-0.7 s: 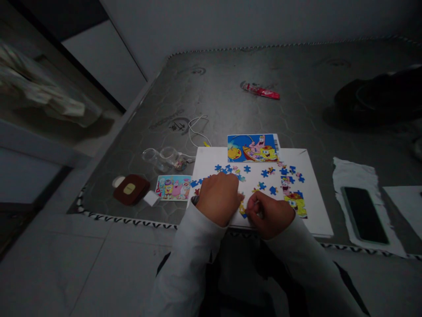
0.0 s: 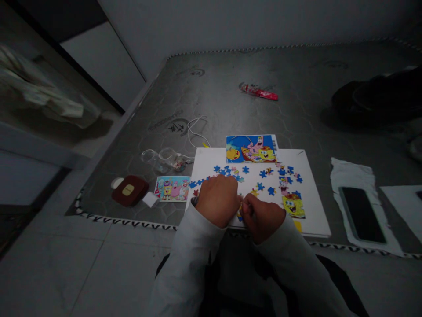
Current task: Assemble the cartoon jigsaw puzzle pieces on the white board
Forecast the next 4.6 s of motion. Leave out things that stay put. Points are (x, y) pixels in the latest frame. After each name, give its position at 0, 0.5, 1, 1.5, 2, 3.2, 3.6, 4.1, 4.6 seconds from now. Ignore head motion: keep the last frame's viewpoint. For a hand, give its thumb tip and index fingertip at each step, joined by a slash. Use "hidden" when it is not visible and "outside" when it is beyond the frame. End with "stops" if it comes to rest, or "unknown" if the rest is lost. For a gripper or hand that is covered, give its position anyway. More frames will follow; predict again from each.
left hand: (237, 195)/(231, 194) (239, 196)/(231, 196) (238, 197)/(231, 197) (239, 196)/(231, 196) (239, 197)/(231, 196) (240, 202)/(231, 201) (241, 209)/(234, 205) (243, 213)/(233, 209) (239, 207)/(232, 207)
right hand: (245, 206)/(246, 212) (249, 212)/(250, 215) (246, 208)/(249, 209) (247, 209)/(250, 213) (243, 210)/(247, 209) (270, 209)/(270, 203) (266, 210)/(265, 204) (256, 208)/(259, 208) (252, 207)/(250, 205)

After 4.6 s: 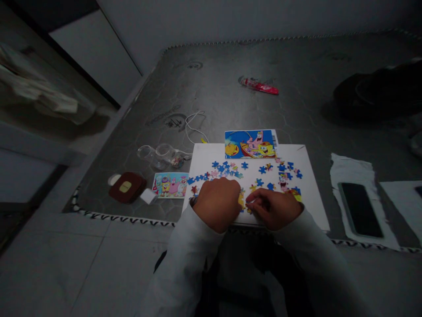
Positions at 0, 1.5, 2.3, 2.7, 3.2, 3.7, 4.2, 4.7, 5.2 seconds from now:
blue and orange edge puzzle piece: (263, 217) (263, 217) (263, 217) (262, 215) (251, 208) (246, 207) stops
left hand: (238, 203)/(231, 204) (238, 202)/(231, 202) (238, 205)/(231, 206) (238, 210)/(232, 208) (237, 201)/(230, 202) (237, 204)/(230, 205) (235, 199)/(227, 200) (237, 200)/(231, 194) (235, 197)/(231, 197)
right hand: (251, 204)/(249, 201) (251, 211)/(250, 202) (270, 205)/(266, 198) (271, 216)/(263, 212) (251, 211)/(256, 208) (249, 207)/(254, 208) (256, 217)/(252, 206) (258, 216)/(253, 211) (251, 209)/(252, 208)

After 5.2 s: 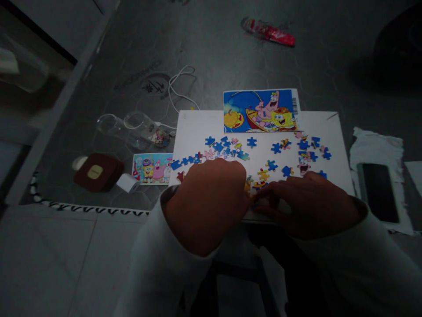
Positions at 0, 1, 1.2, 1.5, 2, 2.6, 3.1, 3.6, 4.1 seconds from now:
yellow pineapple puzzle section: (249, 187) (244, 190) (244, 190) (245, 189) (244, 188) (243, 190) (239, 189) stops
yellow and teal puzzle piece: hidden hidden (269, 194) (269, 196) (265, 193) (266, 176) (263, 174) hidden hidden
left hand: (239, 187)/(232, 185) (240, 191)/(229, 186) (251, 196)/(229, 186) (253, 196)/(233, 189) (247, 194)/(231, 187) (250, 198)/(229, 192) (244, 198)/(227, 187) stops

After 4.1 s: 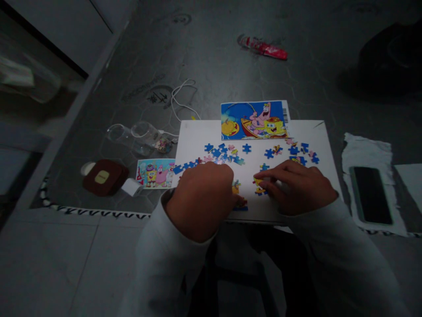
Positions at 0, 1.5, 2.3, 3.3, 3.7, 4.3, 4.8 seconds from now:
yellow puzzle piece: (258, 181) hidden (251, 205) (254, 193) (249, 193) (243, 191) (242, 192)
left hand: (241, 201)/(224, 187) (237, 196)/(224, 188) (238, 198)/(225, 189) (233, 196)/(222, 193) (236, 195)/(221, 193) (234, 194)/(225, 189) (233, 193)/(224, 190)

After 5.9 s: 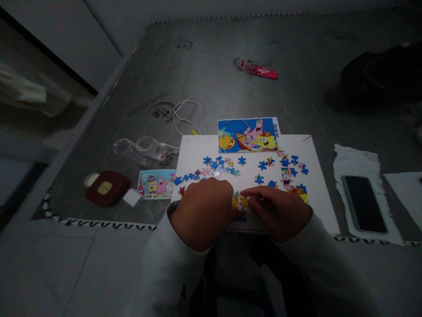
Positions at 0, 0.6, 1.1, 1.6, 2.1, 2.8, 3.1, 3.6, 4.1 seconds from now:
left hand: (239, 208)/(225, 202) (241, 206)/(225, 202) (240, 205)/(225, 199) (241, 205)/(225, 199) (241, 209)/(226, 200) (233, 200)/(221, 196) stops
right hand: (255, 198)/(244, 195) (248, 199)/(249, 207) (247, 199)/(249, 205) (247, 199)/(251, 205) (251, 197)/(252, 199) (268, 197)/(270, 194) (272, 197)/(273, 191) (260, 202)/(260, 196) (261, 202)/(262, 199)

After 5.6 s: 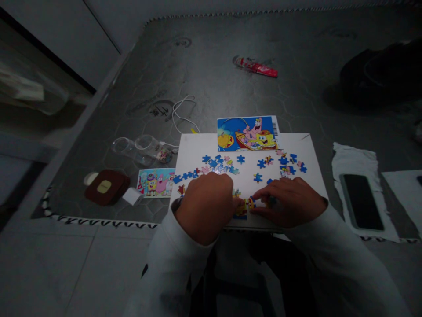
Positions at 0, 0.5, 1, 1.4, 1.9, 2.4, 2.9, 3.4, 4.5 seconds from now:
yellow and blue puzzle piece: (251, 203) (249, 194) (243, 193) stops
left hand: (239, 198)/(225, 198) (234, 203)/(223, 200) (234, 203)/(224, 200) (229, 199)/(223, 200) (234, 203)/(223, 205) (234, 203)/(223, 202) (233, 200)/(224, 201) (235, 198)/(226, 195) (235, 193)/(222, 194)
right hand: (252, 209)/(256, 197) (251, 200)/(256, 188) (243, 199)/(250, 188) (249, 191)/(251, 186) (247, 194)/(244, 186) (246, 192)/(244, 187) (248, 194)/(243, 187) (250, 191)/(247, 184) (252, 192)/(248, 187)

